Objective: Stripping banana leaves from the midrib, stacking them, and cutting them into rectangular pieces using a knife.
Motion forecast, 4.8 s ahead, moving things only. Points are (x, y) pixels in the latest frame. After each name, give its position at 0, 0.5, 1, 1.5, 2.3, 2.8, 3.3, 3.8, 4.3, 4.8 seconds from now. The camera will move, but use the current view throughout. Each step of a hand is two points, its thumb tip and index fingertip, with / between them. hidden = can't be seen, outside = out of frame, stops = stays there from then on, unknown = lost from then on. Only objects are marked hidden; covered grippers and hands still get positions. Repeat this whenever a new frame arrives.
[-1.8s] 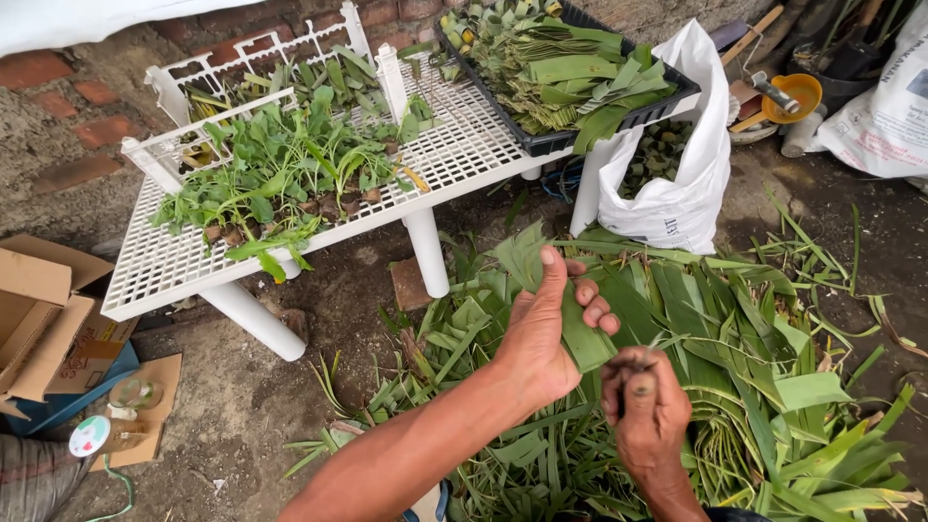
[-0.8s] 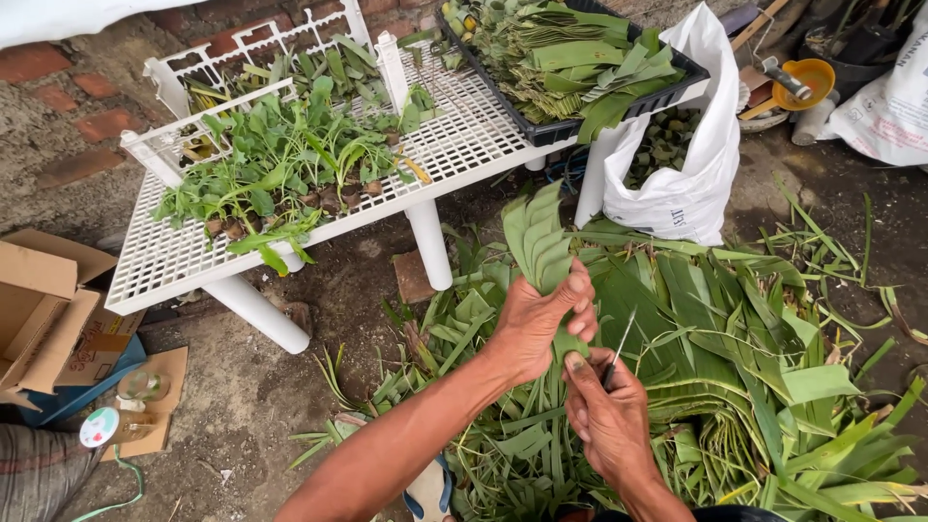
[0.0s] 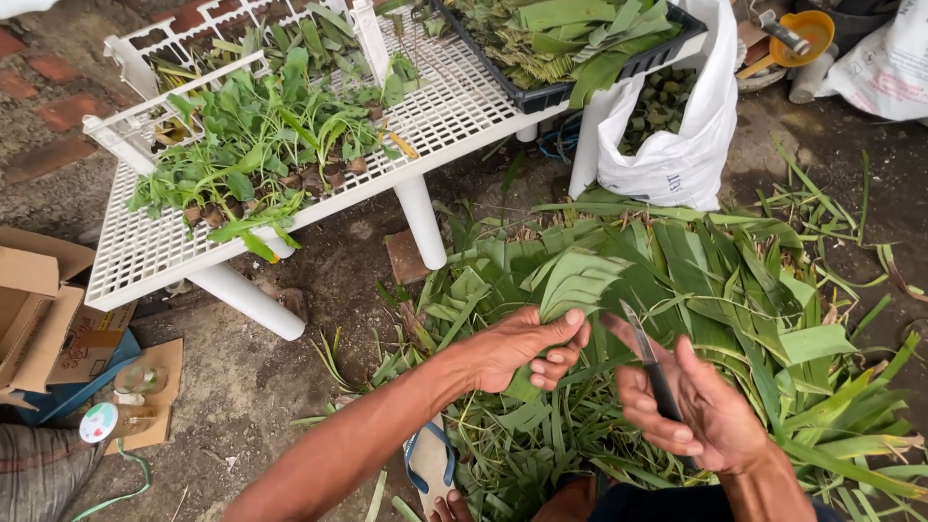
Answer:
stack of cut banana leaf pieces: (563, 307) (542, 319) (535, 317) (539, 323) (540, 321) (544, 318) (541, 325) (556, 318) (537, 313) (530, 310)
black-handled knife: (652, 370) (634, 368) (584, 363) (578, 359) (579, 359) (591, 355) (606, 357) (623, 349) (597, 356) (602, 356)
left hand: (581, 317)/(580, 346) (530, 277)/(565, 308) (536, 275)/(554, 305) (494, 272)/(547, 292) (489, 276)/(553, 294) (508, 278)/(567, 298) (532, 289)/(557, 294) (526, 287)/(572, 289) (521, 287)/(564, 304) (532, 288)/(549, 305)
right hand: (681, 336)/(608, 313) (588, 382)/(592, 360) (553, 382)/(576, 357) (559, 373)/(585, 352) (580, 376)/(585, 358) (589, 369)/(587, 366) (581, 355)/(597, 399) (578, 360)/(575, 357) (555, 369)/(554, 371) (561, 361)/(558, 363)

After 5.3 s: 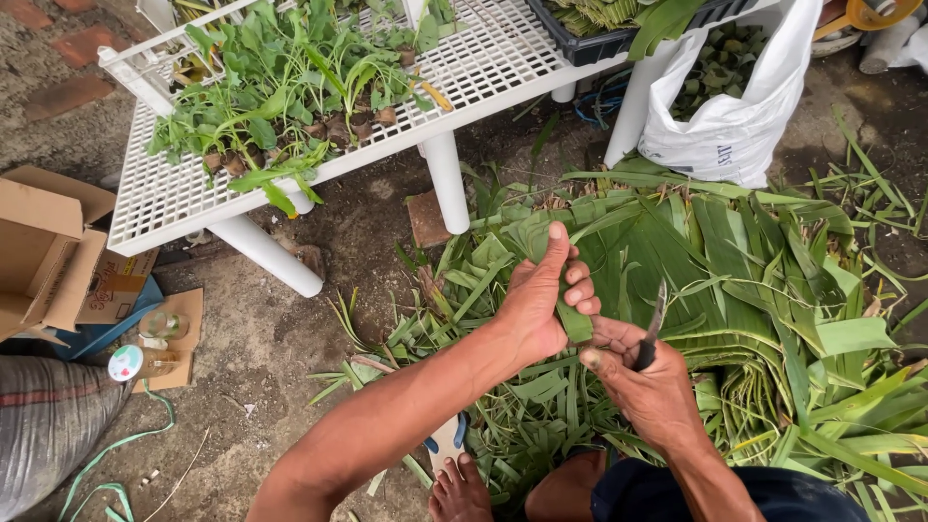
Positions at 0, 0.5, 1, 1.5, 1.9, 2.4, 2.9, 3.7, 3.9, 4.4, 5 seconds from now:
stack of cut banana leaf pieces: (558, 278) (572, 274) (581, 244) (530, 235) (555, 268) (558, 268) (544, 302) (581, 293) (593, 287) (632, 309) (625, 341)
black-handled knife: (651, 336) (676, 352) (675, 353) (598, 410) (585, 417) (587, 416) (613, 375) (618, 385) (603, 383) (718, 393) (673, 370)
left hand: (555, 227)/(570, 255) (575, 241)/(595, 265) (621, 278)/(623, 301) (571, 263)/(576, 275) (592, 302)/(594, 308) (599, 312)/(594, 316) (502, 248)/(525, 272) (596, 313)/(601, 291) (602, 317)/(600, 305) (624, 308)/(652, 327) (633, 341)/(634, 346)
right hand: (593, 361)/(594, 325) (603, 357)/(607, 341) (608, 357)/(611, 347) (590, 386)/(578, 392) (573, 386)/(565, 400) (579, 387)/(570, 399) (562, 376)/(561, 352) (574, 378)/(572, 368) (560, 383)/(558, 369) (723, 379)/(679, 317) (682, 358)/(660, 324)

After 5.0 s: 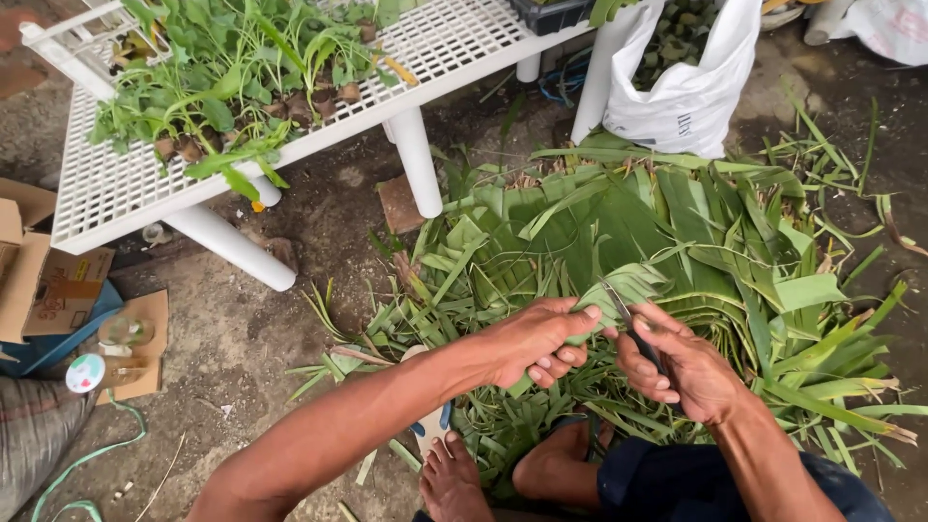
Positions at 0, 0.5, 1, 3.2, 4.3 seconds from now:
stack of cut banana leaf pieces: (592, 310) (584, 312) (584, 317) outside hidden
black-handled knife: (638, 336) (624, 336) hidden (537, 285) (440, 19)
left hand: (598, 308)/(600, 316) (590, 309)/(592, 318) (603, 320)/(600, 346) outside (376, 204)/(386, 209)
right hand: (646, 324)/(624, 293) (629, 325)/(618, 301) (630, 350)/(607, 288) (548, 309)/(536, 280) (435, 41)/(443, 44)

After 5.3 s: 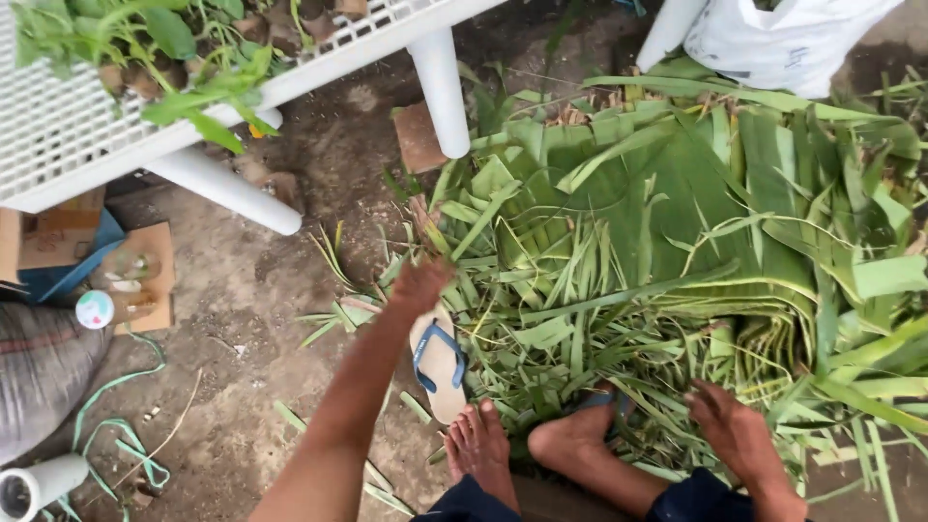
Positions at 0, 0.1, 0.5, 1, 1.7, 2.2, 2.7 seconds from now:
long banana leaf offcut: (805, 246) (805, 246) (805, 246) (805, 246) (805, 246) (805, 246) outside
left hand: (421, 289)/(454, 267) (434, 328)/(465, 290) (395, 304)/(423, 291) (366, 282)/(363, 235) (479, 263)/(476, 240) unknown
right hand: (689, 405)/(694, 381) (688, 409)/(687, 390) (670, 417)/(671, 399) (657, 412)/(655, 388) (795, 351)/(776, 351) (827, 286)/(839, 254) outside

